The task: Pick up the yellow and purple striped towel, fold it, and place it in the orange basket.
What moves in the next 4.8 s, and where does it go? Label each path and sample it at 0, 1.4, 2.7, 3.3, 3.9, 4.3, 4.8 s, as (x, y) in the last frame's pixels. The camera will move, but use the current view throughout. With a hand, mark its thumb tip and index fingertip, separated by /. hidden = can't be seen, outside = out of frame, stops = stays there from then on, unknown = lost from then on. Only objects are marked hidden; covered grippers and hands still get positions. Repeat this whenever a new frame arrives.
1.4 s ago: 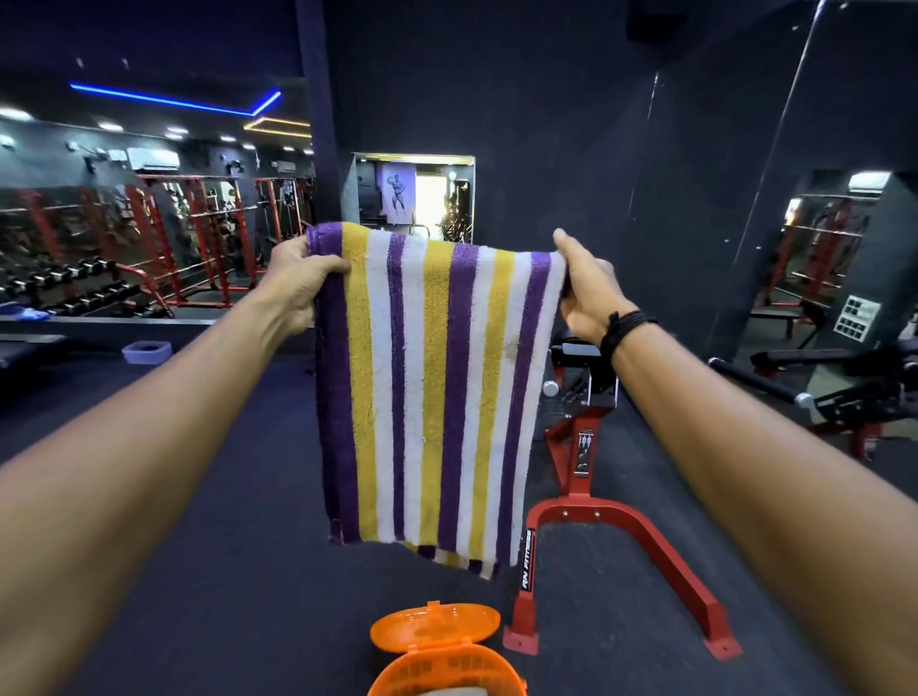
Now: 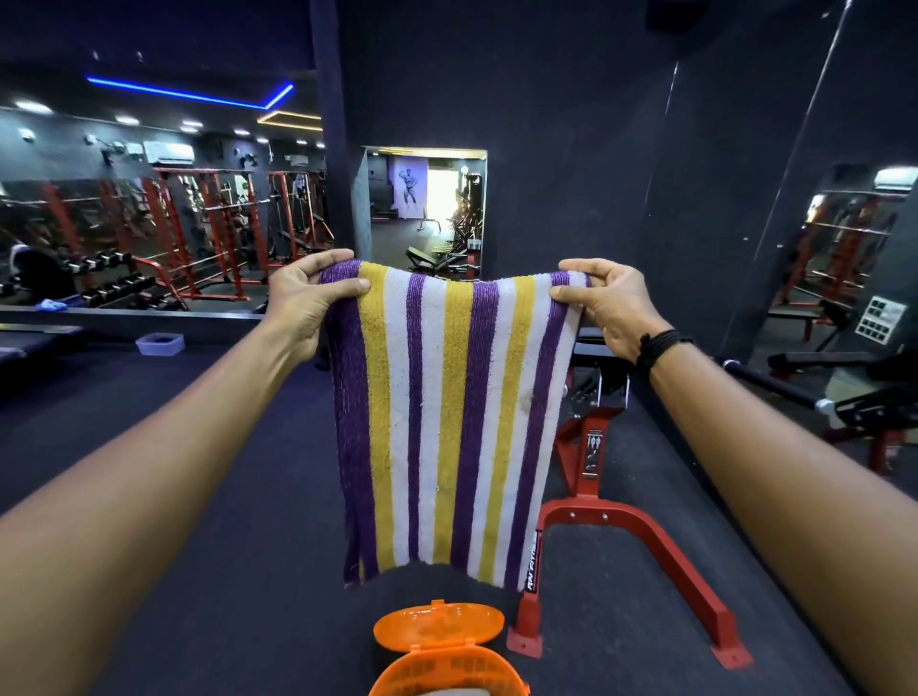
yellow and purple striped towel: (448, 423) (440, 418) (444, 384) (446, 378) (455, 418) (464, 419) (447, 367)
left hand: (369, 288)/(355, 258) (403, 366)/(398, 353) (374, 318)/(339, 283) (382, 328)/(362, 322) (414, 338)/(399, 335) (449, 329)/(441, 336) (396, 256)/(408, 240)
right hand: (551, 296)/(560, 270) (528, 374)/(538, 382) (537, 317)/(564, 294) (542, 316)/(551, 318) (486, 319)/(515, 325) (445, 349)/(446, 338) (484, 437)/(471, 398)

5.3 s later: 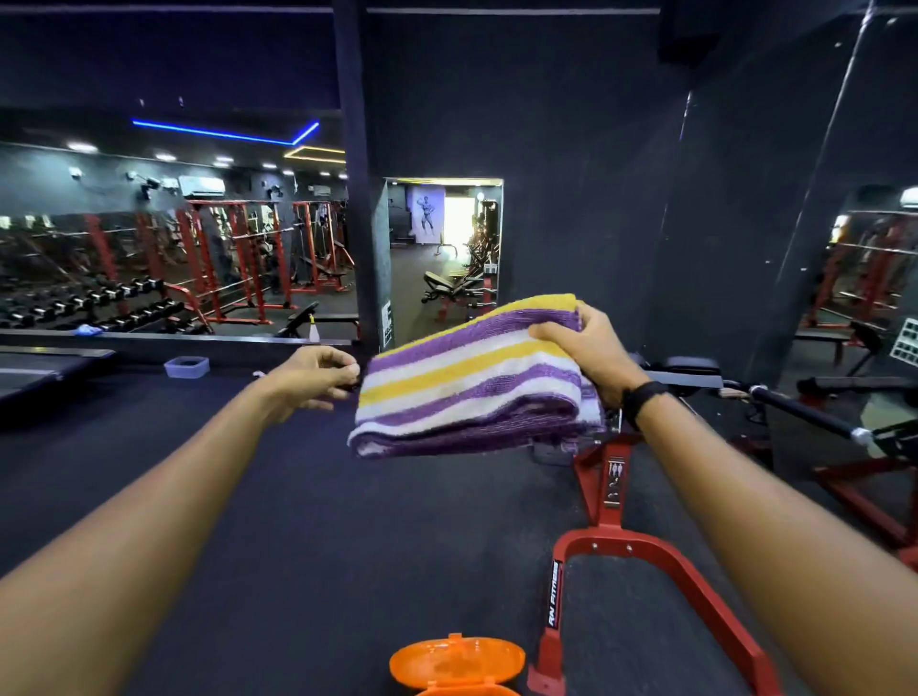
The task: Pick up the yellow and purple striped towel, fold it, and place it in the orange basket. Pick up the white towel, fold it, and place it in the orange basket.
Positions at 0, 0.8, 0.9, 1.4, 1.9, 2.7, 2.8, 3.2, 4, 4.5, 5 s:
yellow and purple striped towel: (476, 380) (503, 488) (506, 509) (537, 584) (472, 670) outside outside (470, 642) hidden hidden hidden
left hand: (361, 370)/(358, 368) (386, 446)/(383, 424) (389, 464)/(386, 442) (422, 547)/(417, 531) (428, 664)/(428, 656) outside outside (476, 567)/(461, 560) (582, 323)/(573, 299) (780, 362)/(795, 316) unknown
right hand: (526, 337)/(526, 325) (525, 434)/(545, 429) (529, 457)/(547, 449) (543, 564)/(556, 552) (508, 667)/(513, 648) outside outside (512, 574)/(523, 551) (664, 331)/(691, 310) outside unknown

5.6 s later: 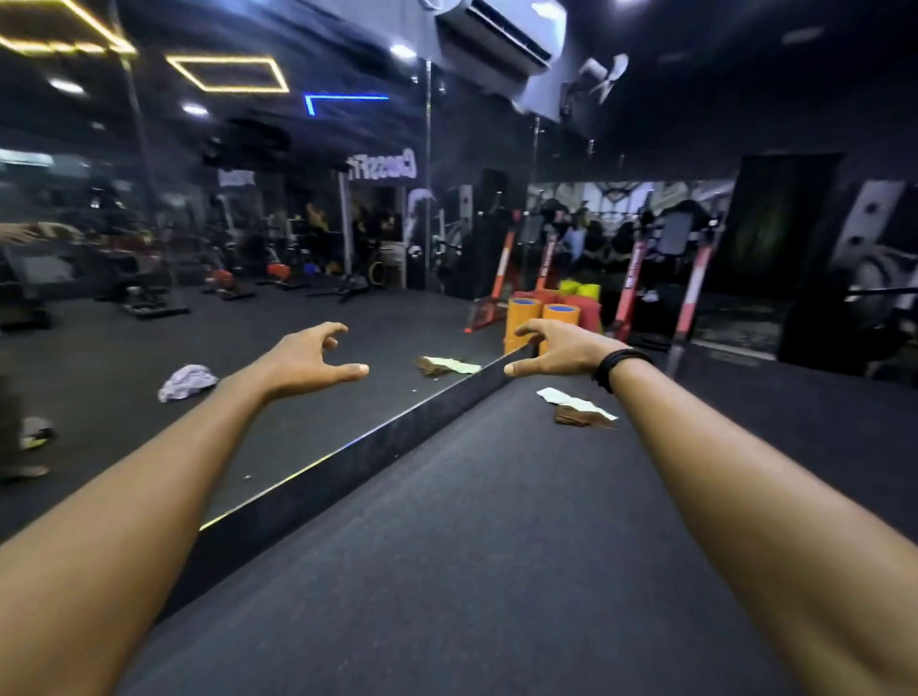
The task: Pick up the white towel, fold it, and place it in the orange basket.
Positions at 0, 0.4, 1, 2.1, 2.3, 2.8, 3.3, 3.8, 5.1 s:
left hand: (376, 367)/(355, 329) (473, 337)/(462, 309) (495, 277)/(492, 263) (557, 266)/(554, 259) (562, 258)/(560, 252) (574, 261)/(573, 257) (584, 270)/(581, 267) (584, 305)/(581, 305) (575, 387)/(573, 387)
right hand: (510, 368)/(520, 333) (580, 334)/(588, 319) (564, 284)/(575, 277) (598, 267)/(607, 263) (597, 259)/(606, 256) (607, 263)/(615, 261) (611, 271)/(616, 270) (603, 309)/(608, 311) (592, 400)/(593, 401)

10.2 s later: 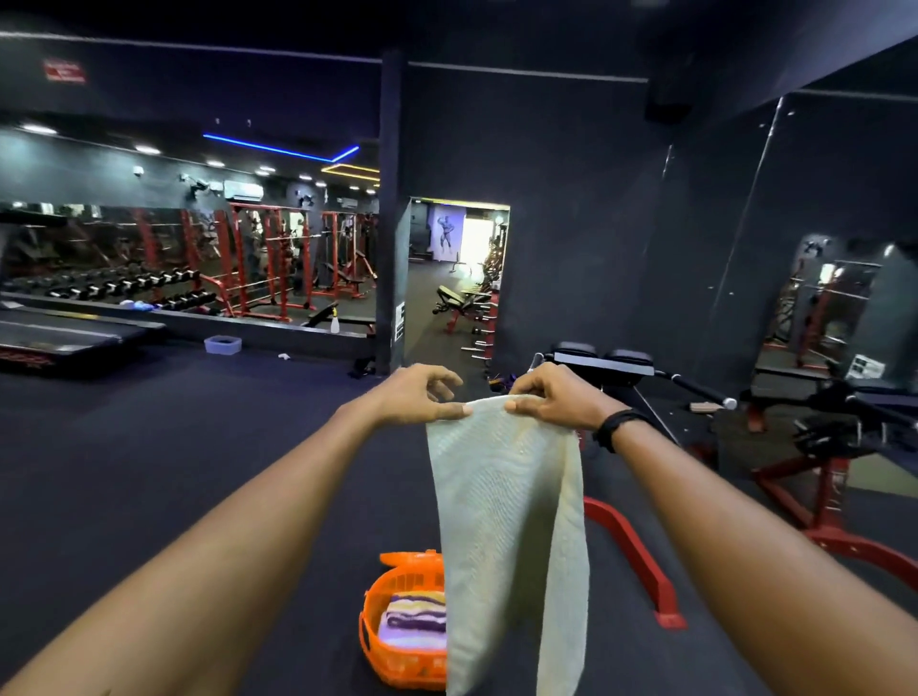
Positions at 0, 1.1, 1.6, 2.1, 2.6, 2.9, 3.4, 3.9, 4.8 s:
white towel: (509, 538) (461, 383) (475, 369) (451, 357) (432, 349) (433, 348) (452, 319) (443, 346) (440, 329)
left hand: (476, 410)/(467, 390) (448, 328)/(445, 327) (479, 314)/(475, 322) (463, 314)/(459, 313) (424, 296)/(421, 292) (418, 302)/(411, 300) (440, 300)/(435, 303) (429, 305)/(429, 312) (423, 304)/(418, 298)
right hand: (504, 400)/(513, 412) (465, 330)/(473, 328) (471, 322)/(474, 321) (458, 302)/(470, 313) (466, 307)/(469, 297) (464, 311)/(469, 308) (470, 300)/(469, 296) (467, 314)/(464, 317) (465, 312)/(473, 291)

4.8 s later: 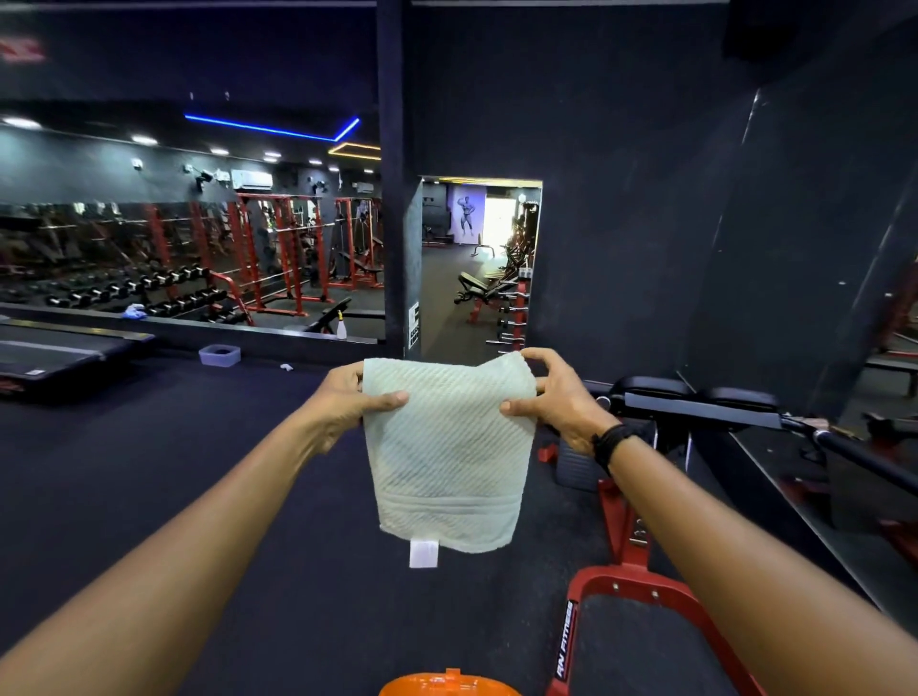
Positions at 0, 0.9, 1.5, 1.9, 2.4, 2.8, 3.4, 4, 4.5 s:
white towel: (449, 452) (445, 449) (458, 413) (444, 445) (458, 451) (456, 452) (456, 450) (464, 468) (520, 611)
left hand: (410, 402)/(401, 379) (412, 386)/(392, 373) (427, 387)/(420, 367) (402, 379)/(398, 397) (418, 425)/(401, 381) (421, 429)/(406, 412) (416, 423)/(409, 407) (409, 451)/(391, 440) (421, 560)/(407, 540)
right hand: (503, 411)/(519, 357) (505, 384)/(511, 374) (517, 372)/(512, 356) (497, 441)/(524, 362) (496, 432)/(502, 375) (497, 426)/(505, 407) (498, 407)/(503, 384) (490, 443)/(494, 427) (528, 579)/(537, 571)

